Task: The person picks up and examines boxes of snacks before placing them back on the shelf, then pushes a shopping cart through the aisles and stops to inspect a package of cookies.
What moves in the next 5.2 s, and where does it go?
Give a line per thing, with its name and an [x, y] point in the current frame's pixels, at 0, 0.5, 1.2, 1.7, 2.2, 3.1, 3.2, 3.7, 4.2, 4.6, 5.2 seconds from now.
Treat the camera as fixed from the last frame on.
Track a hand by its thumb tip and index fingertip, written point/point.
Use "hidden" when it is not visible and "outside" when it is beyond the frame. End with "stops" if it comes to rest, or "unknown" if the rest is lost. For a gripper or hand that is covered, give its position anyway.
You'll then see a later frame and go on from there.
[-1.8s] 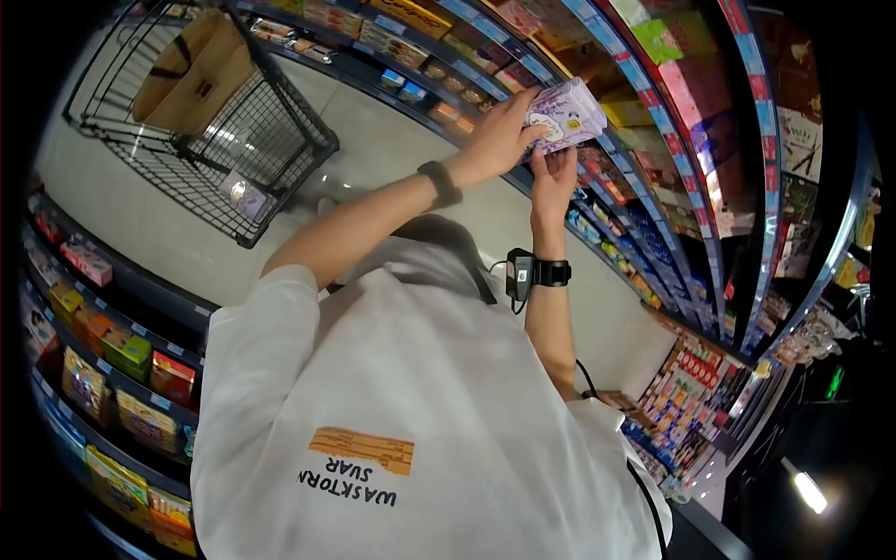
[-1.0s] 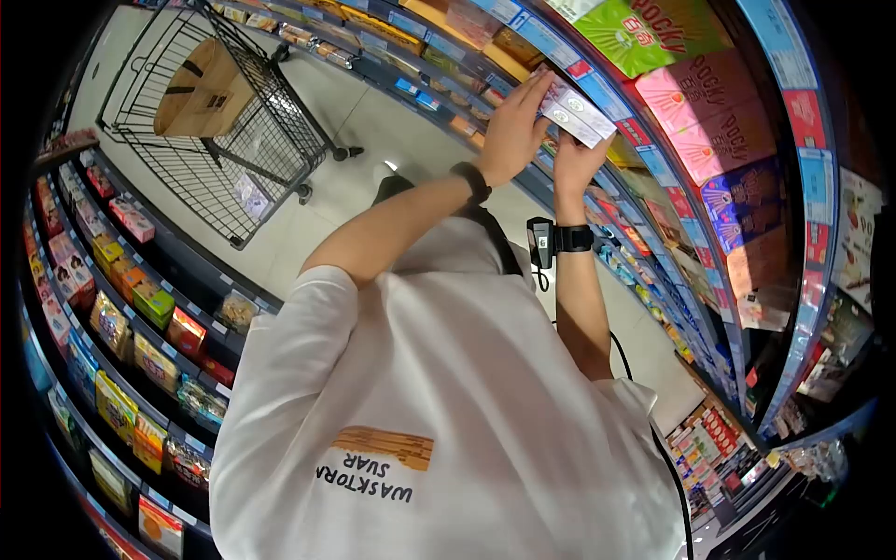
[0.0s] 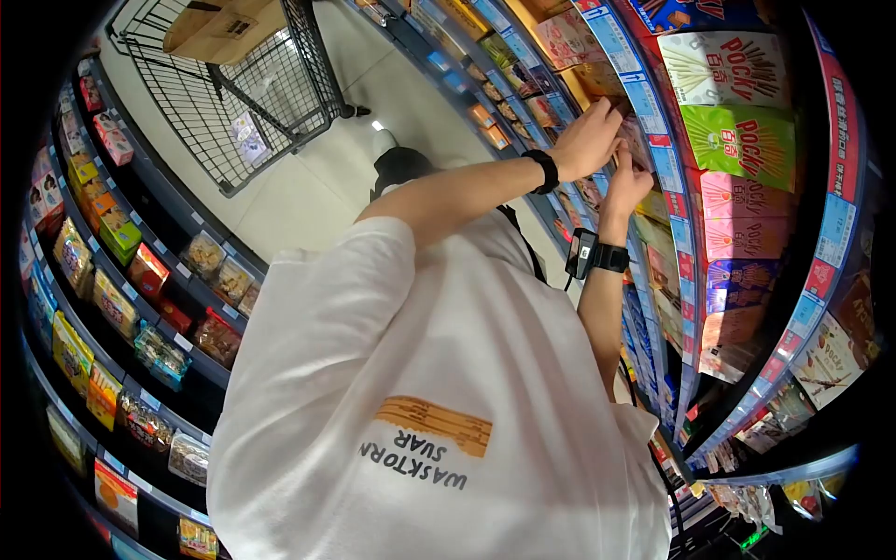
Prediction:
stack of lavender Pocky boxes: [634, 144] [633, 143] [626, 153] [557, 142] [540, 127] [621, 163] [621, 162] [593, 143] [540, 120] [538, 118] [533, 115]
left hand: [615, 142]/[621, 111] [616, 140]/[613, 119] [603, 142]/[625, 119] [533, 149]/[546, 110] [519, 141]/[523, 96] [589, 143]/[624, 134] [590, 144]/[624, 134] [564, 143]/[593, 117] [514, 124]/[533, 91] [505, 120]/[529, 91] [505, 121]/[523, 91]
right hand: [623, 142]/[623, 139] [631, 142]/[639, 137] [623, 177]/[641, 166] [620, 118]/[612, 107] [592, 105]/[590, 105] [639, 172]/[636, 160] [635, 170]/[636, 161] [658, 167]/[645, 139] [582, 86]/[579, 79] [587, 103]/[586, 91] [586, 88]/[584, 90]

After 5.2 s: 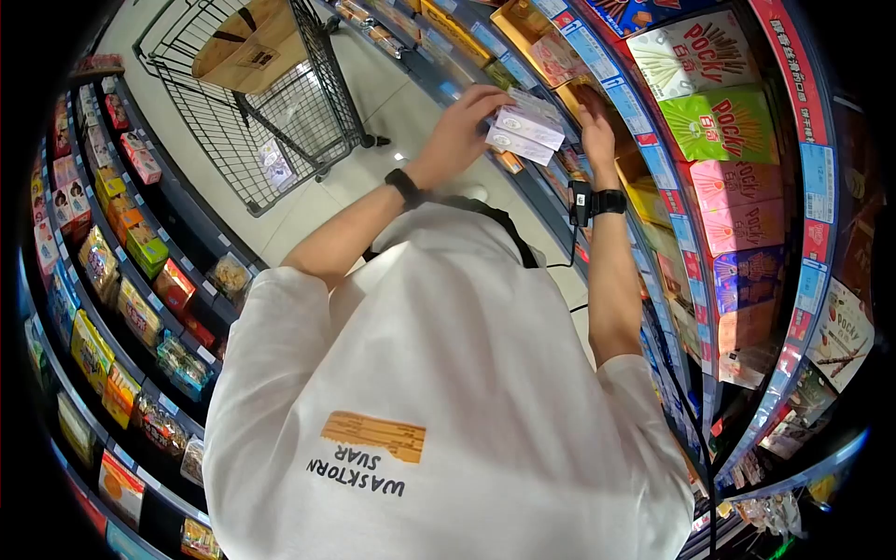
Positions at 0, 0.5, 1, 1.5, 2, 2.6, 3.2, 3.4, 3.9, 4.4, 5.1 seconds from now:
stack of lavender Pocky boxes: [526, 127] [535, 136] [527, 137] [602, 168] [608, 162] [619, 152] [618, 137] [617, 136] hidden hidden hidden
left hand: [503, 135]/[514, 106] [511, 142]/[523, 113] [500, 142]/[515, 112] [577, 159]/[602, 145] [584, 152]/[610, 137] [598, 142]/[615, 124] [604, 140]/[600, 129] [603, 144]/[603, 129] [600, 149]/[602, 128] [594, 152]/[603, 142] [584, 141]/[592, 135]
right hand: [581, 102]/[582, 105] [601, 122]/[603, 121] [589, 108]/[585, 115] [638, 185]/[627, 164] [642, 179]/[630, 161] [641, 171]/[632, 161] [641, 153]/[640, 146] [640, 153]/[641, 144] [627, 155]/[622, 152] [620, 156]/[619, 152] [609, 172]/[618, 164]

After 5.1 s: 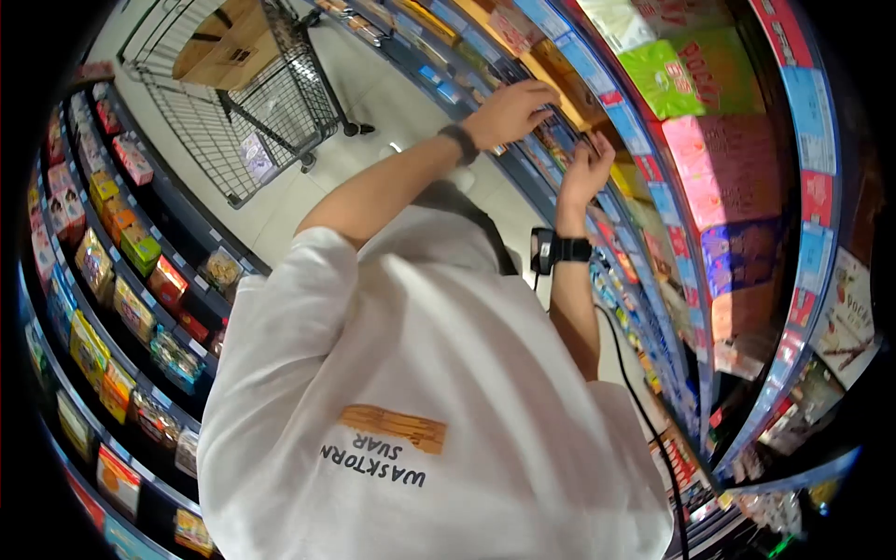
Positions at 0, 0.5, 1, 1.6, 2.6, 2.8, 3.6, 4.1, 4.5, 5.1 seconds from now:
lavender Pocky box: [258, 154] [258, 154] [258, 154] [256, 155] [175, 140] [152, 187] [450, 325] [566, 344] [506, 293] [447, 241]
lavender Pocky box: hidden hidden hidden hidden hidden hidden [424, 275] [476, 257] [452, 241] [387, 174]
left hand: [549, 110]/[557, 102] [302, 133]/[313, 138] [234, 195]/[235, 189] [226, 186]/[231, 184] [170, 173]/[182, 164] [139, 197]/[151, 178] [415, 315]/[410, 269] [460, 247]/[476, 239] [442, 221]/[458, 214] [369, 145]/[393, 141]
right hand: [582, 143]/[593, 135] [380, 120]/[377, 112] [252, 155]/[256, 154] [254, 158]/[268, 149] [171, 145]/[184, 135] [148, 200]/[162, 166] [444, 339]/[475, 303] [571, 357]/[586, 335] [511, 307]/[531, 289] [464, 265]/[477, 234]

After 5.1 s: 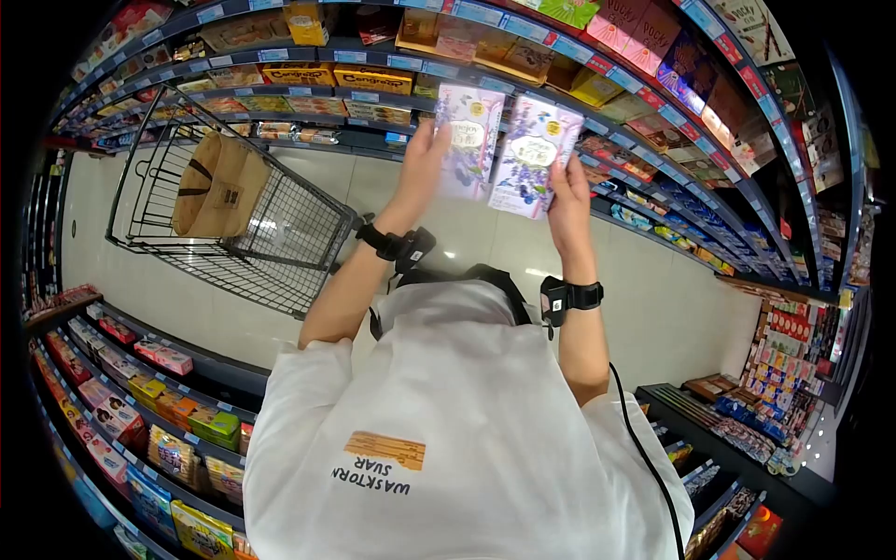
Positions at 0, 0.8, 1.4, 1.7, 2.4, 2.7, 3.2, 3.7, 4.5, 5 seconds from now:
lavender Pocky box: [535, 157] [507, 168] [558, 107] [555, 100] [537, 79] [544, 76] [544, 66] [540, 67] [537, 69] [534, 60]
lavender Pocky box: [466, 143] [476, 147] [556, 89] [554, 86] [539, 67] [545, 66] [544, 60] hidden hidden hidden
left hand: [446, 125]/[455, 123] [477, 141]/[486, 137] [541, 114]/[531, 84] [537, 101]/[535, 72] [522, 77]/[523, 50] [529, 75]/[526, 53] [538, 71]/[526, 61] [540, 75]/[531, 64] [536, 77]/[520, 65] [526, 83]/[512, 61]
right hand: [557, 161]/[547, 145] [527, 170]/[521, 158] [556, 128]/[564, 107] [565, 108]/[576, 82] [553, 95]/[558, 71] [555, 83]/[565, 66] [548, 72]/[557, 71] [551, 74]/[555, 72] [545, 82]/[552, 73] [539, 95]/[550, 78]

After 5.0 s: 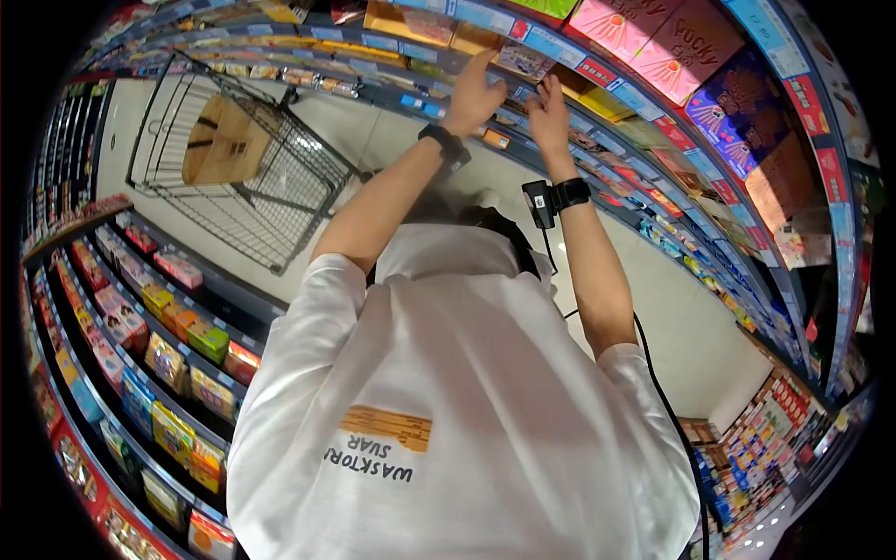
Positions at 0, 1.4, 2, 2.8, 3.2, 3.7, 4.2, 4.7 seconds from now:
wire shopping cart: [241, 165] [247, 184] [255, 177] [259, 163] [253, 167] [254, 153] stops
dark red snack box: hidden [341, 1] [341, 1] [341, 1] [341, 1] [341, 1] outside outside
left hand: [503, 82]/[493, 51] [304, 270]/[292, 253] [309, 269]/[294, 250] [325, 243]/[312, 225] [322, 243]/[308, 224] [307, 100]/[307, 89] [316, 29]/[307, 20] [325, 23]/[320, 19]
right hand: [528, 97]/[552, 75] [313, 234]/[303, 212] [320, 242]/[311, 213] [325, 237]/[303, 216] [328, 244]/[306, 224] [322, 73]/[320, 57] [328, 30]/[344, 13] [324, 23]/[340, 10]

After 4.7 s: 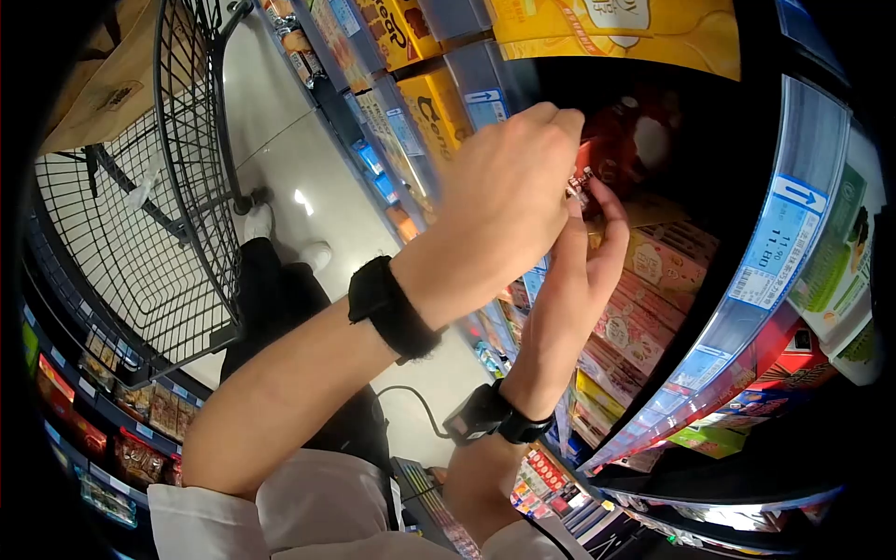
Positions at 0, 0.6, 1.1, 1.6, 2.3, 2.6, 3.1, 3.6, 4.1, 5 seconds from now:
wire shopping cart: [133, 196] [133, 196] [133, 196] [133, 196] [125, 185] [108, 199] [122, 223] [174, 271] [195, 270] [251, 355]
dark red snack box: [620, 143] [656, 173] [637, 155] [629, 157] [617, 146] [617, 146] hidden hidden hidden hidden
left hand: [560, 169]/[559, 139] [567, 173]/[584, 122] [553, 191]/[551, 158] [551, 185]/[570, 139] [181, 363]/[166, 334] [173, 367]/[163, 345] [196, 379]/[186, 358] [245, 400]/[237, 389] [278, 424]/[272, 413] [340, 450]/[332, 443]
right hand: [577, 201]/[594, 182] [568, 209]/[589, 189] [559, 204]/[582, 180] [535, 220]/[579, 190] [219, 349]/[208, 328] [224, 341]/[223, 324] [251, 334]/[251, 319] [286, 371]/[287, 368] [312, 398]/[319, 392] [370, 432]/[367, 424]

